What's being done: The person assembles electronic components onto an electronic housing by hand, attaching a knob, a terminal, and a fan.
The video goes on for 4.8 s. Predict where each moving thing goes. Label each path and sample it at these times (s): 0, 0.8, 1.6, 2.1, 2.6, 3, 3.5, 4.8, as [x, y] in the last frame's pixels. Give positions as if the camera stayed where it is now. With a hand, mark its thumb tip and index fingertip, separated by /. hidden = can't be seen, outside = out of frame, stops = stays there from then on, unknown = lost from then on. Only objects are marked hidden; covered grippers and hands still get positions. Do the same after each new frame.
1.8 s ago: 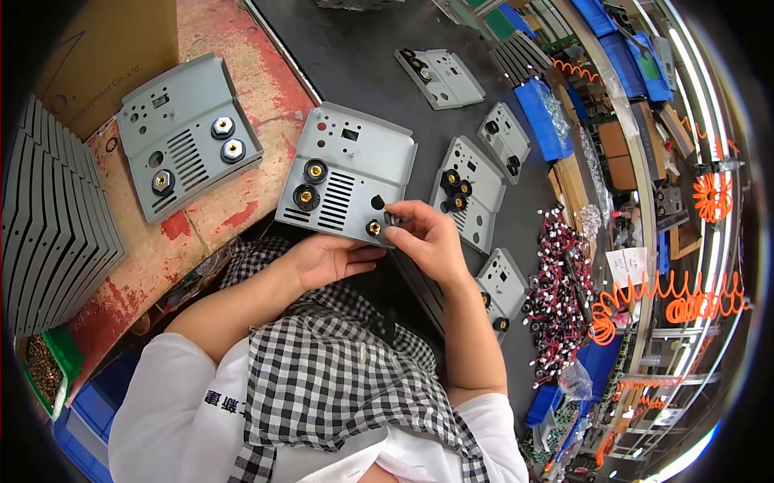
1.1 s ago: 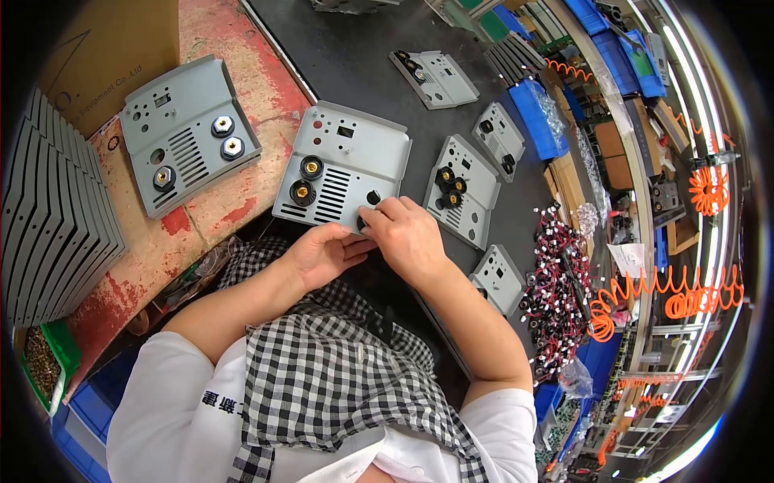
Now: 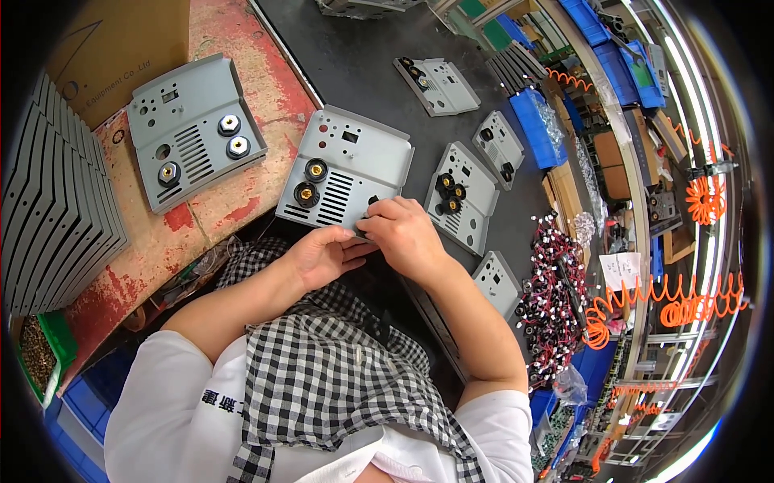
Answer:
black and brass terminal with nut: [316, 170] [315, 169] [317, 170] [317, 170] [347, 182] [391, 226] [384, 243] [345, 253]
left hand: [346, 234]/[364, 227] [347, 234]/[365, 227] [348, 233]/[366, 228] [347, 232]/[365, 230] [356, 270]/[355, 259] [382, 233]/[380, 229] [371, 237]/[375, 243] [332, 248]/[339, 249]
right hand: [368, 235]/[367, 224] [374, 232]/[363, 221] [378, 212]/[384, 201] [375, 214]/[374, 204] [342, 197]/[354, 171] [389, 243]/[405, 220] [388, 255]/[396, 239] [364, 254]/[370, 231]

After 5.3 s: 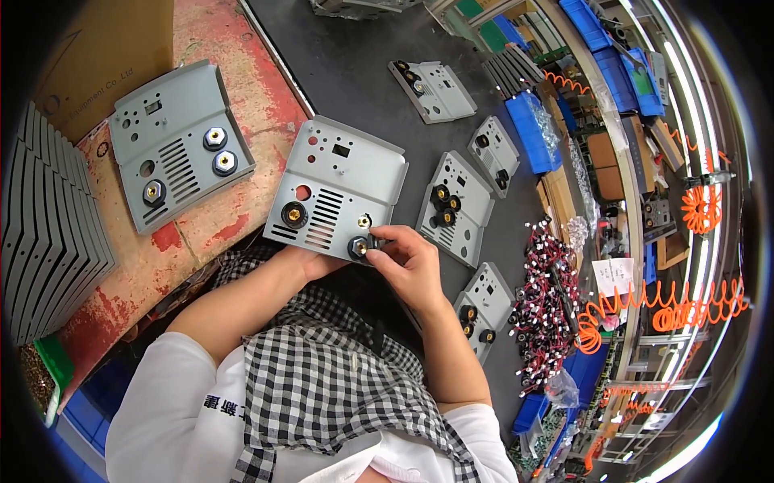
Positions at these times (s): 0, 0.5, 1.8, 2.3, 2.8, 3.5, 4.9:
black and brass terminal with nut: [294, 215] [293, 220] [298, 209] [302, 209] [301, 209] [350, 247] hidden
left hand: [348, 205]/[367, 211] [348, 205]/[369, 212] [353, 205]/[371, 208] [353, 205]/[372, 208] [352, 204]/[373, 209] [355, 245]/[345, 236] [332, 227]/[337, 222]
right hand: [372, 252]/[375, 230] [374, 231]/[367, 214] [369, 230]/[370, 217] [383, 210]/[394, 203] [371, 217]/[377, 206] [348, 246]/[364, 222] [330, 257]/[331, 216]

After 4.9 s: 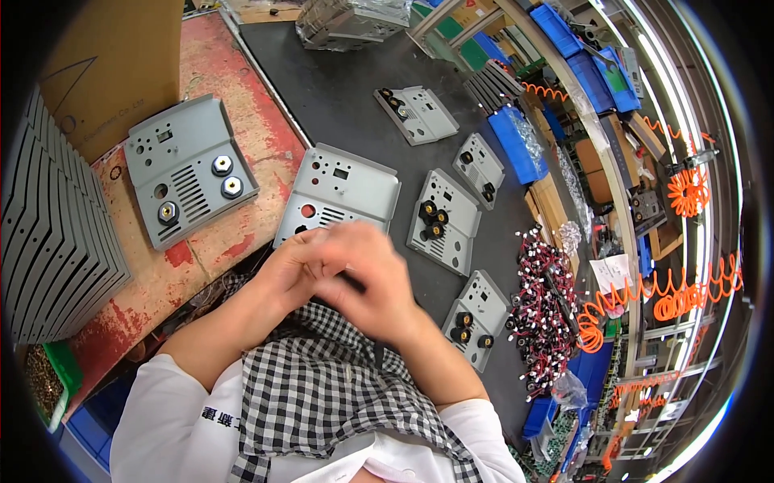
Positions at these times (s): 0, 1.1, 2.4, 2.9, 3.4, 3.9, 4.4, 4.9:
gray vented metal panel: [339, 204] [339, 204] [352, 223] [344, 215] [299, 179] [184, 159] [192, 161] [192, 161]
black and brass terminal with nut: hidden hidden hidden hidden [344, 234] [236, 185] stops
black and brass terminal with nut: hidden hidden [382, 249] [377, 243] [343, 202] [225, 160] stops
black and brass terminal with nut: hidden [301, 273] hidden [313, 258] [261, 229] [164, 207] stops
left hand: [331, 243]/[336, 238] [289, 267]/[299, 268] [303, 284]/[317, 261] [304, 279]/[316, 256] [255, 259]/[263, 219] [156, 226]/[137, 190] [164, 234]/[136, 200] [348, 287]/[351, 281]
right hand: [331, 269]/[330, 231] [318, 249]/[321, 228] [324, 284]/[308, 261] [329, 270]/[326, 258] [346, 258]/[353, 239] [256, 198]/[259, 186] [353, 247]/[357, 228] [427, 266]/[428, 261]

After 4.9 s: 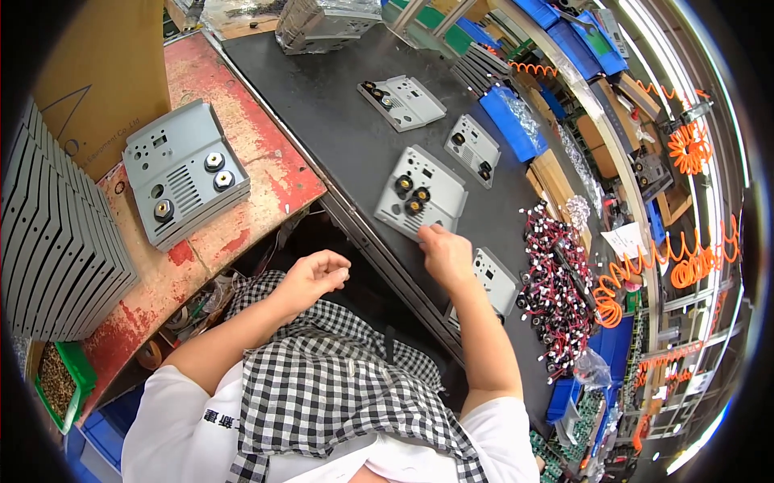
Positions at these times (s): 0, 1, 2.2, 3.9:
gray vented metal panel: [422, 196] [325, 192] [330, 195] [329, 198]
black and brass terminal with nut: [414, 206] [294, 223] [382, 256] [356, 240]
black and brass terminal with nut: [422, 194] [305, 193] stops
black and brass terminal with nut: [404, 185] [287, 202] stops
left hand: [344, 272]/[347, 267] [299, 234]/[321, 238] [371, 272]/[372, 257] [341, 251]/[359, 244]
right hand: [425, 246]/[425, 241] [315, 234]/[298, 211] [385, 255]/[382, 248] [367, 244]/[361, 227]

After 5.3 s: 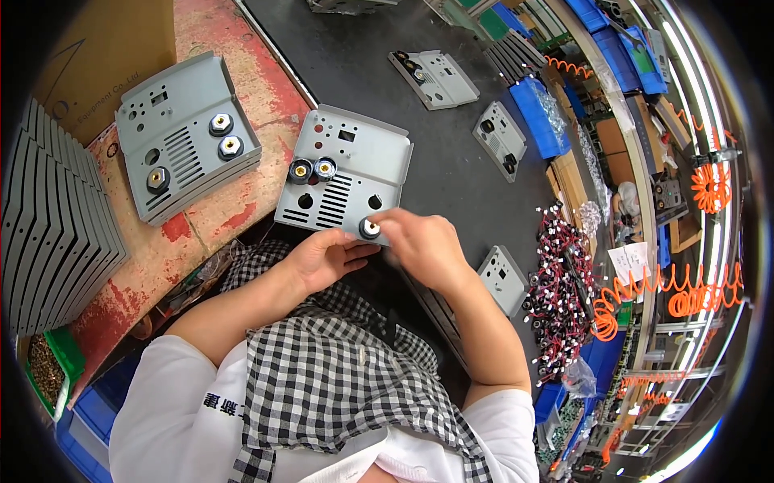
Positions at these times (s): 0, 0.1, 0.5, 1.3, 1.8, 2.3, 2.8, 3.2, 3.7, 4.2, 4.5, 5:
black and brass terminal with nut: [324, 168] [326, 167] [326, 168] [404, 248] [385, 237] [367, 227] [364, 228] [362, 229] [366, 232] [368, 240] [363, 246] [344, 249]
left hand: [349, 237]/[368, 229] [352, 236]/[370, 229] [352, 238]/[370, 234] [387, 262]/[388, 249] [361, 224]/[371, 230] [347, 219]/[359, 223] [348, 221]/[359, 226] [338, 221]/[346, 224] [345, 227]/[351, 230] [346, 233]/[353, 235] [345, 236]/[352, 240] [330, 241]/[337, 243]
right hand: [388, 225]/[383, 225] [397, 218]/[390, 217] [341, 197]/[346, 162] [417, 236]/[399, 232] [367, 263]/[367, 244] [363, 242]/[374, 208] [334, 270]/[333, 241] [356, 244]/[368, 210] [361, 244]/[370, 217] [361, 253]/[380, 229] [365, 263]/[368, 241] [370, 245]/[375, 219]

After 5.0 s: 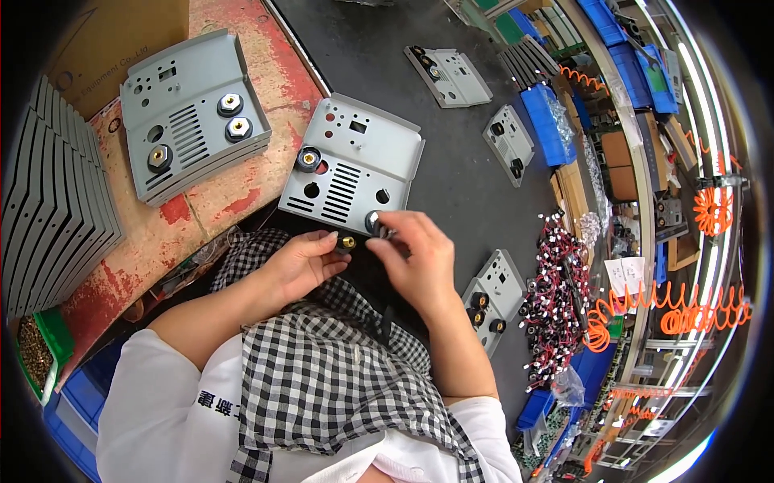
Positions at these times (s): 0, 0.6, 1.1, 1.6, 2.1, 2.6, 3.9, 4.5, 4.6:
black and brass terminal with nut: [347, 243] [383, 203] [379, 201] [378, 204] [384, 199] stops
left hand: [333, 234]/[340, 235] [365, 188]/[386, 195] stops
right hand: [374, 241]/[382, 214] [392, 224]/[393, 202] [389, 212]/[384, 199] [384, 210]/[381, 194] [381, 204]/[403, 196] [384, 212]/[390, 193] stops

